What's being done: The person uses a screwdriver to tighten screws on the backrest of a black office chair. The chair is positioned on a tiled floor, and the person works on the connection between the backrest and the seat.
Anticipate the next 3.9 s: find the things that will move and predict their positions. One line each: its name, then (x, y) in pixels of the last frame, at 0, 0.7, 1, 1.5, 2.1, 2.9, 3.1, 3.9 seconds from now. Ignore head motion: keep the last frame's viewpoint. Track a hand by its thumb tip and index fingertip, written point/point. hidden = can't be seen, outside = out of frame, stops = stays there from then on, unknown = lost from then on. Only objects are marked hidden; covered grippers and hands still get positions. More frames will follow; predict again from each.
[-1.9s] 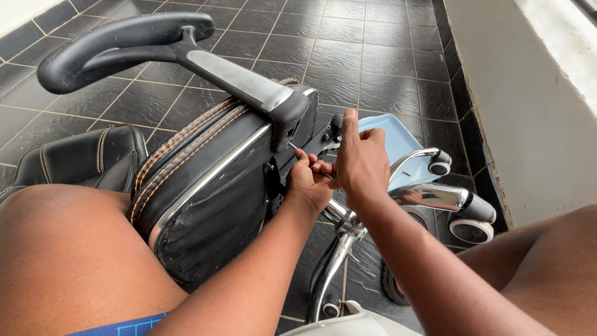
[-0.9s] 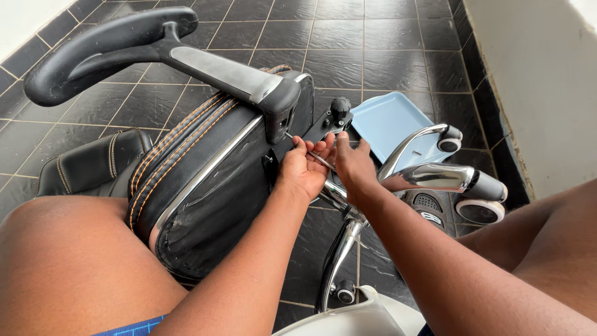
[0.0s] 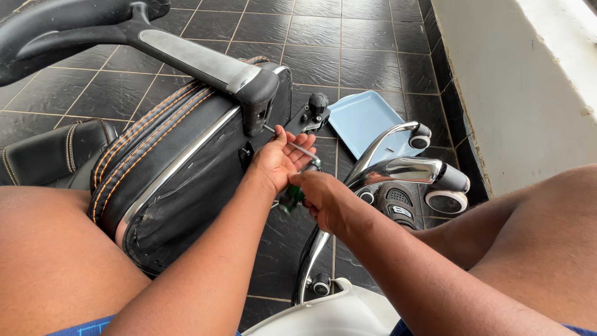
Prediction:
green-handled screwdriver with bent metal shaft: (313, 165) (317, 159) (320, 160) (312, 161) (308, 175) (325, 153) (324, 156) (314, 164)
right hand: (291, 172)/(295, 192) (331, 108)/(324, 143) (323, 113)/(323, 135) (323, 135)/(322, 148) (313, 141)/(311, 162) (326, 121)/(326, 138) (329, 132)/(336, 145) (326, 131)/(313, 166)

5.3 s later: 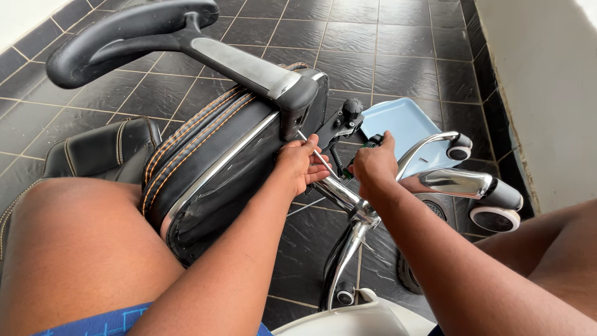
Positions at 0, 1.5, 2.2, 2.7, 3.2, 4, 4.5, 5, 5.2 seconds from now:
green-handled screwdriver with bent metal shaft: (344, 174) (348, 171) (358, 164) (348, 174) (342, 177) (348, 167) (336, 168) (344, 176) (347, 173)
left hand: (315, 135)/(318, 150) (314, 134)/(320, 134) (318, 138)/(317, 140) (317, 137)/(319, 142) (316, 136)/(316, 142) (320, 129)/(321, 135) (322, 135)/(322, 141) stops
right hand: (363, 156)/(384, 134) (334, 163)/(328, 187) (363, 137)/(361, 146) (367, 149)/(367, 151) (370, 135)/(356, 156) (343, 164)/(334, 187) (329, 172)/(328, 185) (355, 181)/(366, 157) (357, 177)/(368, 157)

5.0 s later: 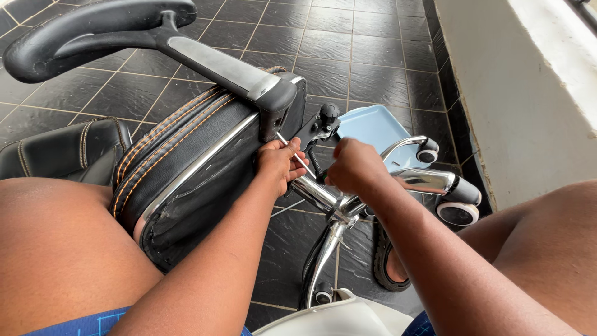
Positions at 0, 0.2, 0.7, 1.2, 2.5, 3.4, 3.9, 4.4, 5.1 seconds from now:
green-handled screwdriver with bent metal shaft: (318, 178) (320, 175) (321, 178) (324, 180) (322, 164) (333, 167) (318, 179) (296, 196) (298, 191)
left hand: (298, 139)/(298, 148) (297, 140)/(298, 148) (298, 143)/(300, 150) (300, 144)/(302, 153) (296, 135)/(301, 143) (265, 154)/(275, 168) (249, 160)/(258, 159) (245, 157)/(256, 157) (243, 161)/(258, 159)
right hand: (328, 183)/(338, 160) (330, 179)/(340, 160) (333, 187)/(334, 166) (348, 166)/(338, 157) (327, 178)/(323, 172) (327, 150)/(324, 174) (310, 179)/(313, 200) (291, 203)/(296, 209) (294, 195)/(297, 202)

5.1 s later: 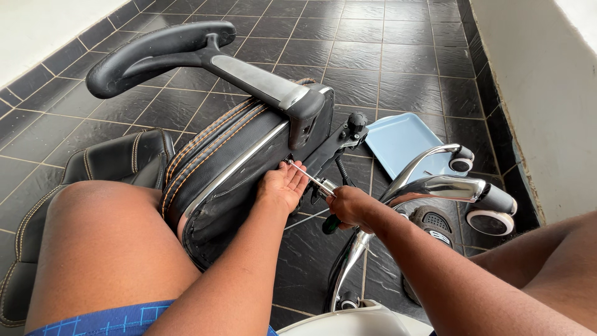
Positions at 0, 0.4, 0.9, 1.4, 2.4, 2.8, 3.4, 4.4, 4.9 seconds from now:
left hand: (279, 164)/(292, 162) (278, 163)/(293, 162) (279, 163)/(292, 162) (282, 164)/(293, 162) (286, 162)/(294, 163) (306, 175)/(309, 182) (311, 178)/(312, 176) (310, 168)/(315, 173) (313, 162)/(314, 167)
right hand: (326, 197)/(329, 204) (327, 195)/(330, 203) (324, 198)/(329, 208) (326, 200)/(330, 210) (320, 188)/(327, 190) (322, 180)/(336, 201) (319, 188)/(324, 197) (348, 160)/(348, 186) (326, 189)/(318, 225)

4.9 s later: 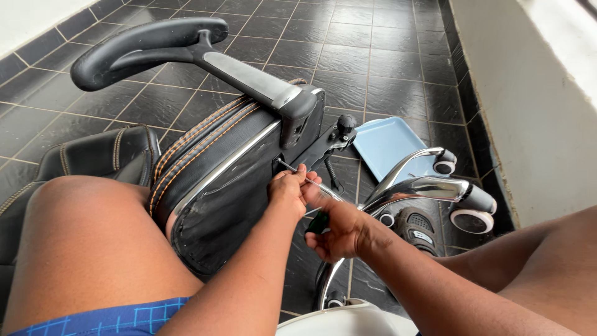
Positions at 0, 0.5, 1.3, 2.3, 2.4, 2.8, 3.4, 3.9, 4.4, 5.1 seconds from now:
left hand: (304, 164)/(305, 168) (303, 174)/(300, 176) (288, 165)/(290, 162) (286, 159)/(297, 158) (286, 159)/(296, 157) (283, 159)/(292, 156) (282, 158)/(288, 155) (284, 158)/(288, 157) (285, 159)/(292, 159) (284, 158)/(291, 161)
right hand: (317, 190)/(308, 227) (324, 201)/(326, 207) (340, 171)/(362, 167) (311, 214)/(309, 228) (307, 208)/(308, 224) (341, 179)/(340, 185) (330, 177)/(353, 179) (308, 217)/(314, 230) (320, 184)/(324, 205) (337, 217)/(343, 210)

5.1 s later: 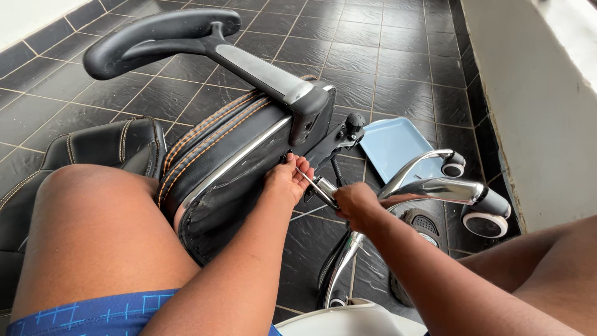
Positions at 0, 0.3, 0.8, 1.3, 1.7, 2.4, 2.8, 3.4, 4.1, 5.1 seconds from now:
green-handled screwdriver with bent metal shaft: (332, 203) (320, 185) (338, 189) (339, 193) (335, 198) (352, 184) (355, 177) (327, 186) (344, 193) (339, 197)
left hand: (290, 153)/(297, 157) (288, 152)/(296, 156) (292, 156)/(301, 152) (291, 156)/(302, 154) (289, 154)/(301, 154) (291, 154)/(301, 155) (291, 154)/(301, 156) (292, 156)/(300, 157) (293, 153)/(304, 156) (304, 163)/(314, 169)
right hand: (341, 214)/(347, 207) (317, 195)/(341, 198) (334, 193)/(348, 186) (330, 193)/(332, 210) (341, 178)/(337, 202) (379, 139)/(356, 166) (349, 170)/(356, 191) (326, 182)/(337, 206) (331, 197)/(333, 216) (349, 168)/(365, 184)

